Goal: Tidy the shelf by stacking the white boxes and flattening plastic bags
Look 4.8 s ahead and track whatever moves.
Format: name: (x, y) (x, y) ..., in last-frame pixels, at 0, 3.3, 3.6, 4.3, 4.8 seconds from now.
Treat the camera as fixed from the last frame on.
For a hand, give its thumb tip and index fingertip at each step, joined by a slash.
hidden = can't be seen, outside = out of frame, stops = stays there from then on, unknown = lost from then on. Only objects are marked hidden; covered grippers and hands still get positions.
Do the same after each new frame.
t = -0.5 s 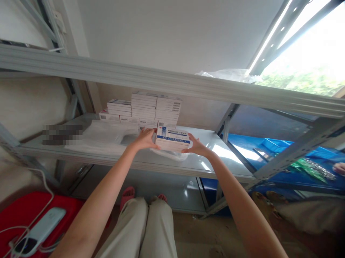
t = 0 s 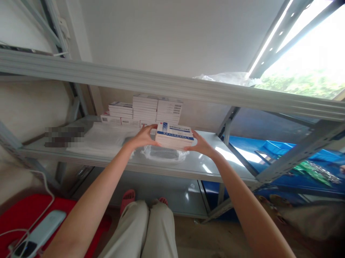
small stack of white and blue boxes: (175, 136) hidden hidden (118, 98) (118, 98)
left hand: (161, 146)/(161, 127) (116, 100)/(115, 102) unknown

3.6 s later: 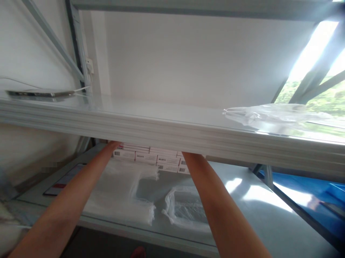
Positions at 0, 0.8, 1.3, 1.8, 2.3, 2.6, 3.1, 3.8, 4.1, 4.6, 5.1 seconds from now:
translucent plastic bag: (186, 208) (186, 208) (197, 205) (214, 233) (227, 243) outside (230, 257) (203, 224) (216, 243) (215, 245) (215, 240)

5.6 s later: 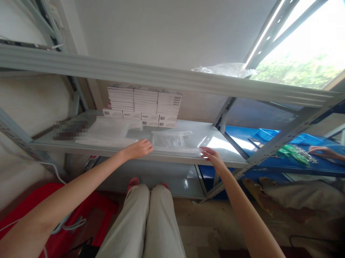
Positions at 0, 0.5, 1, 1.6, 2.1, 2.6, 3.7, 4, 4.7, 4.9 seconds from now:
left hand: (148, 148)/(148, 151) (150, 148)/(151, 150) (152, 148)/(154, 149) (168, 147)/(162, 137) (164, 136)/(164, 130) (167, 137)/(158, 130) (172, 142)/(169, 135) (172, 143)/(169, 135) (161, 132)/(158, 129) (161, 132)/(156, 128)
right hand: (201, 152)/(200, 149) (200, 150)/(198, 151) (203, 151)/(196, 142) (186, 158)/(187, 148) (173, 140)/(172, 132) (180, 134)/(181, 131) (174, 149)/(176, 141) (185, 152)/(186, 145) (153, 163)/(151, 150) (154, 164)/(151, 152)

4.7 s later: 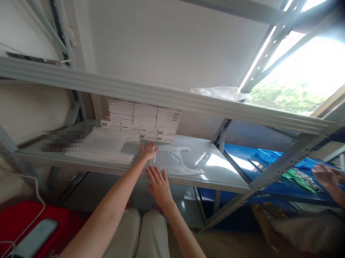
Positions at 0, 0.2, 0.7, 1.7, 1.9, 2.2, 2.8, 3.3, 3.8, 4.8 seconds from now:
translucent plastic bag: (169, 159) (169, 159) (168, 161) (167, 165) (148, 155) (119, 138) (104, 147) stops
left hand: (158, 147)/(155, 143) (158, 147)/(153, 142) (149, 172)/(153, 183) (146, 176)/(153, 181) (116, 167)/(127, 174) (72, 153)/(92, 156) (89, 153)/(99, 159) (103, 154)/(111, 159) (99, 156)/(107, 165) (164, 149)/(164, 153)
right hand: (147, 182)/(146, 168) (148, 184)/(146, 169) (162, 149)/(159, 145) (156, 141)/(160, 141) (140, 128)/(144, 129) (108, 117)/(111, 117) (94, 129)/(100, 128) (97, 129)/(101, 129) (96, 124)/(99, 124) (169, 149)/(167, 152)

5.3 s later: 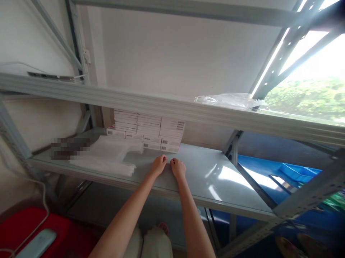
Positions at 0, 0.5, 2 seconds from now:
translucent plastic bag: (109, 153) (109, 153) (135, 145)
left hand: (166, 159)/(167, 161) (166, 163)/(168, 162) (143, 137)/(140, 139)
right hand: (173, 160)/(171, 163) (172, 161)/(171, 163) (168, 161)/(169, 153)

